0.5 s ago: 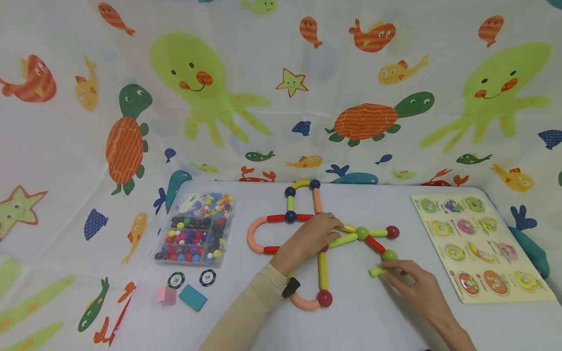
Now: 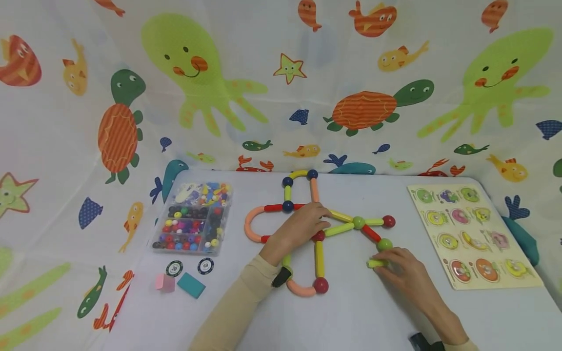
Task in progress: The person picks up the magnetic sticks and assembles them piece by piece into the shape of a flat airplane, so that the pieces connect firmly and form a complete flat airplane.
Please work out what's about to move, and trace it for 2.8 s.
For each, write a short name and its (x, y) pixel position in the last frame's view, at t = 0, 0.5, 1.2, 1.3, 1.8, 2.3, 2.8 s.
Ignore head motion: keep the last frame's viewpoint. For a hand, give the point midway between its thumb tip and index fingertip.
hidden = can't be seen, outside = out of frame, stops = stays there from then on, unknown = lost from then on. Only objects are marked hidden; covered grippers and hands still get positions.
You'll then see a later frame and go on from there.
short light-green magnetic stick: (378, 263) (382, 254) (395, 235) (395, 235) (393, 235) (388, 233) (385, 232)
left hand: (326, 224) (317, 225) (327, 225) (336, 225) (368, 240) (368, 246) (367, 248)
right hand: (370, 267) (377, 256) (392, 234) (392, 233) (391, 234) (388, 232) (385, 230)

